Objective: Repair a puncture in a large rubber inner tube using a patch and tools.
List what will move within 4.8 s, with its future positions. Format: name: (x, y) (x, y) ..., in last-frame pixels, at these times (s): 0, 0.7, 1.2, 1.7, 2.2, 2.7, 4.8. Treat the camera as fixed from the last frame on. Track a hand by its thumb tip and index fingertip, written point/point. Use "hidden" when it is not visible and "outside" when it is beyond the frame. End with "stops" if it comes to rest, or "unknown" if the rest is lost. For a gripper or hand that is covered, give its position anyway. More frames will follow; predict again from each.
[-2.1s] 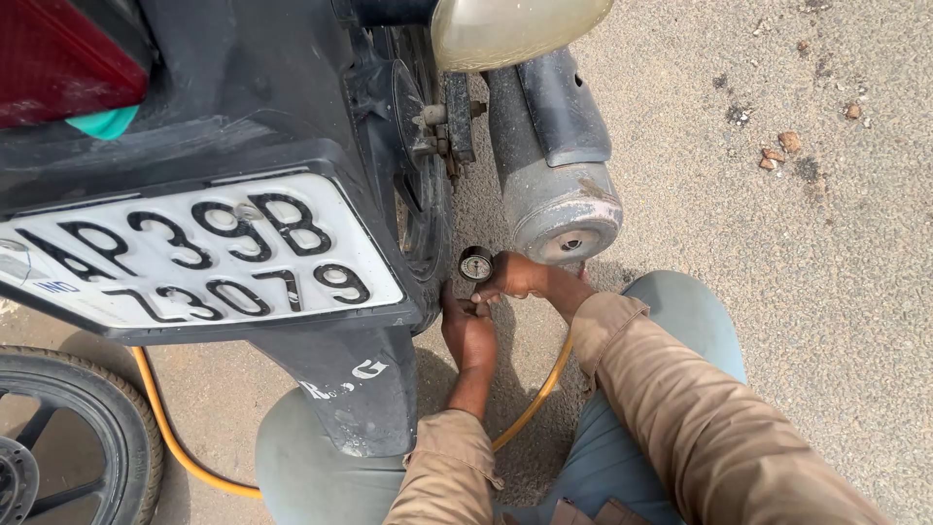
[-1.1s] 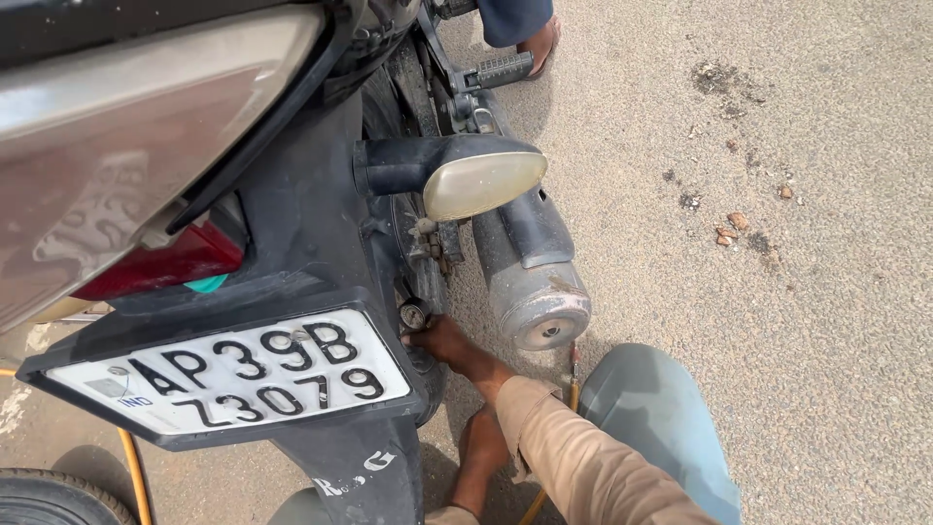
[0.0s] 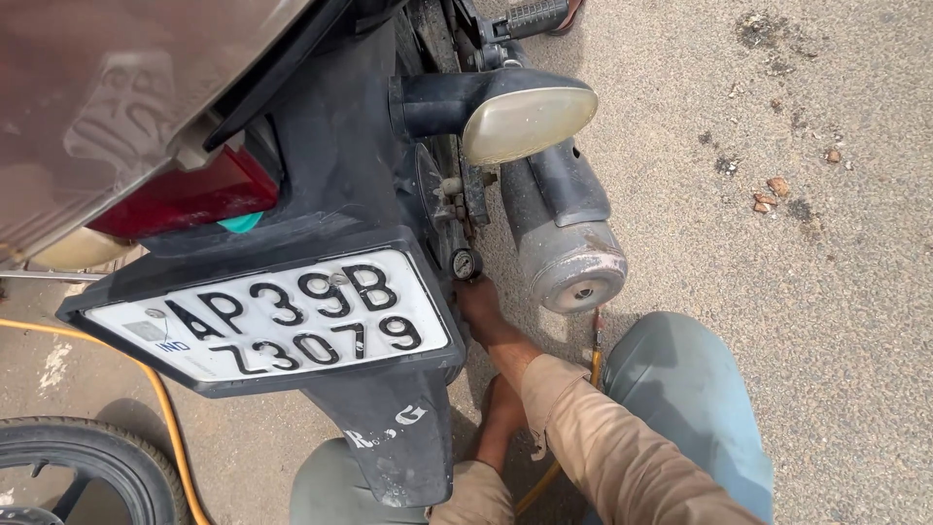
round dial tyre pressure gauge: (465, 264) (432, 287) (533, 353) (602, 435) outside outside outside
long yellow air hose: (561, 459) (599, 380) (621, 396) (649, 416) outside outside hidden
left hand: (543, 391)/(527, 372) (557, 401)/(543, 383) unknown
right hand: (448, 283)/(446, 289) (428, 303)/(436, 304) (552, 338)/(549, 336) (627, 458)/(623, 441) outside outside outside

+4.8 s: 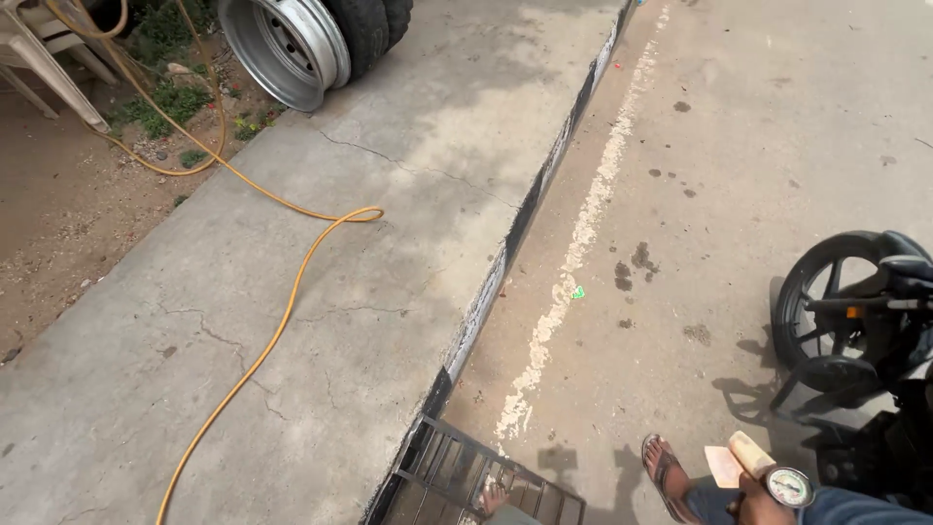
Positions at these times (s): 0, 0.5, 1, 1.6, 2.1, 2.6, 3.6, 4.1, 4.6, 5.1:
round dial tyre pressure gauge: (789, 487) (506, 388) (94, 244) (184, 200) (74, 123) outside outside outside outside outside
folded banknotes: (736, 459) (452, 421) (6, 361) outside outside outside hidden hidden hidden hidden
right hand: (742, 474)/(744, 467) (278, 340)/(264, 336) (67, 266)/(46, 268) (171, 216)/(183, 233) (40, 118)/(72, 148) outside outside outside outside outside

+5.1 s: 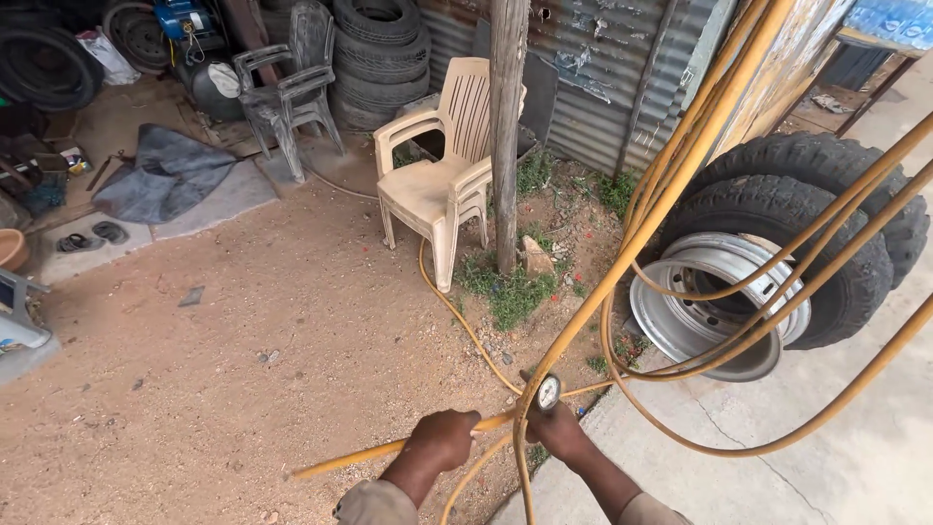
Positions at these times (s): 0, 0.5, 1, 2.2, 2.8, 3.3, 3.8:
round dial tyre pressure gauge: (547, 392) (622, 451) outside outside (546, 347) (460, 297) (765, 332)
long yellow air hose: (503, 419) (560, 443) (604, 492) (493, 520) (215, 252) (257, 341) (589, 162)
left hand: (465, 437)/(472, 428) (526, 424)/(550, 396) (513, 474)/(518, 454) (462, 463)/(478, 467) outside unknown
right hand: (523, 411)/(524, 381) (602, 463)/(608, 480) outside outside (531, 357)/(525, 339) (460, 314)/(451, 307) (703, 324)/(689, 316)

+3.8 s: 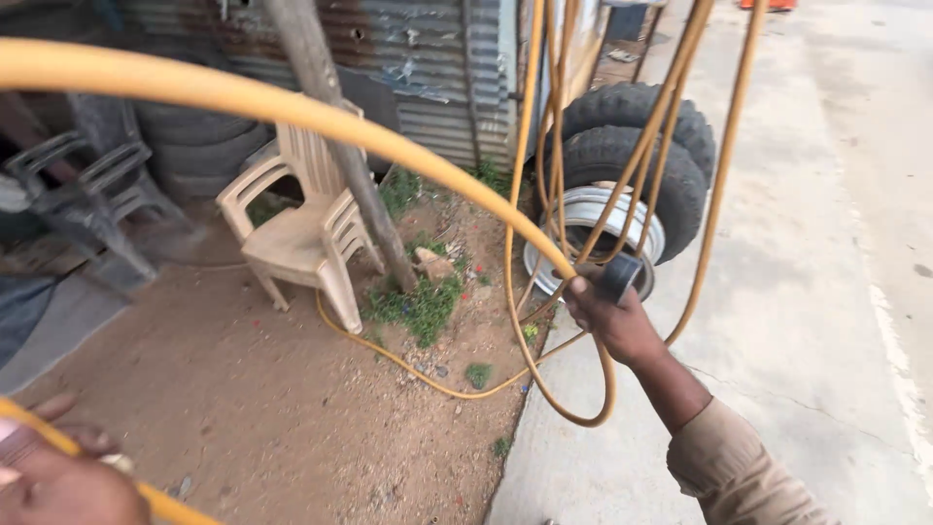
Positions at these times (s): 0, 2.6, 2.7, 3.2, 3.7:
round dial tyre pressure gauge: (618, 277) (107, 273) (97, 247) outside outside
long yellow air hose: (437, 168) (269, 298) stops
folded banknotes: hidden (91, 295) (78, 280) outside outside
right hand: (569, 290)/(559, 286) (109, 286)/(104, 287) (80, 260)/(83, 267) outside outside

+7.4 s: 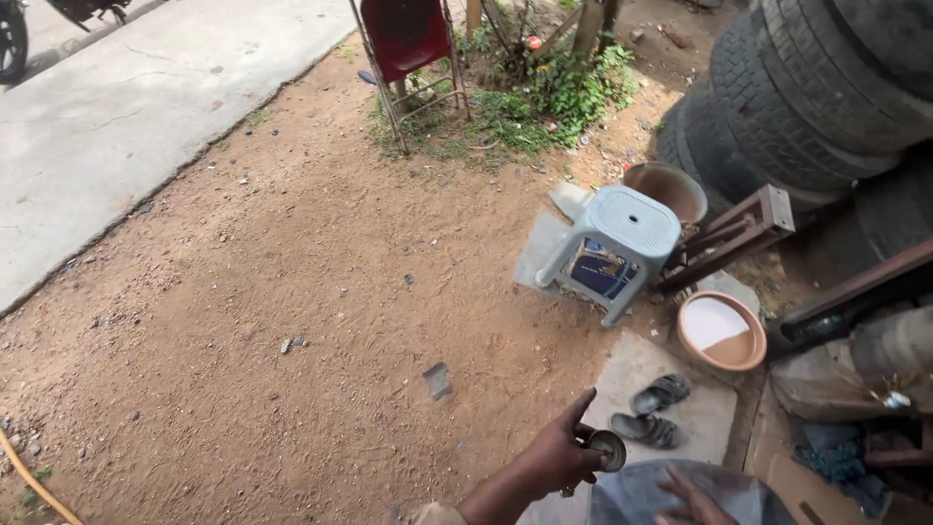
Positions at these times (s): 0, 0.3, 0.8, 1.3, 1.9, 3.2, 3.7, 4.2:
round dial tyre pressure gauge: (605, 451) outside outside outside outside outside hidden hidden
left hand: (597, 458)/(590, 394) outside/(717, 514) outside outside outside unknown
right hand: (661, 518)/(670, 467) outside outside outside outside outside unknown

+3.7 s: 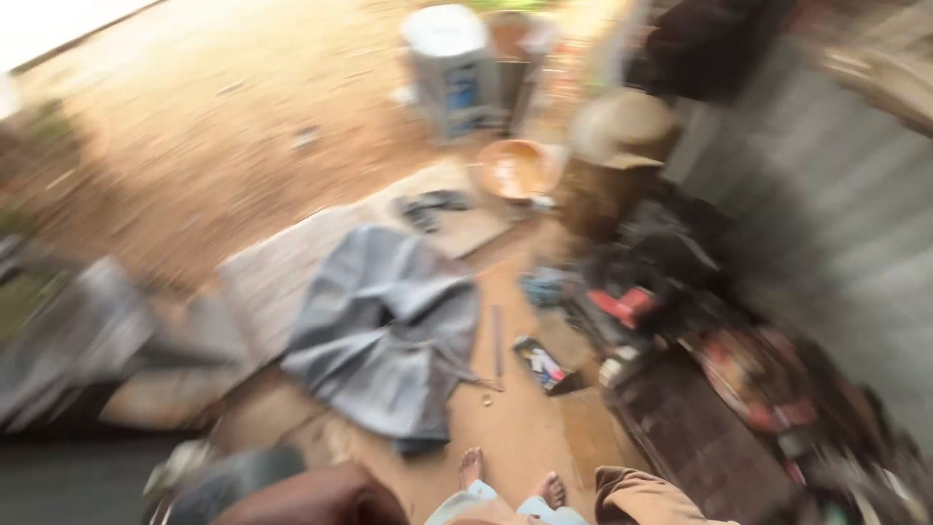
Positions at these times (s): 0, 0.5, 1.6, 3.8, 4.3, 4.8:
large grey rubber inner tube: (386, 328) (386, 328) (386, 328) (405, 341) (424, 339) (420, 344)

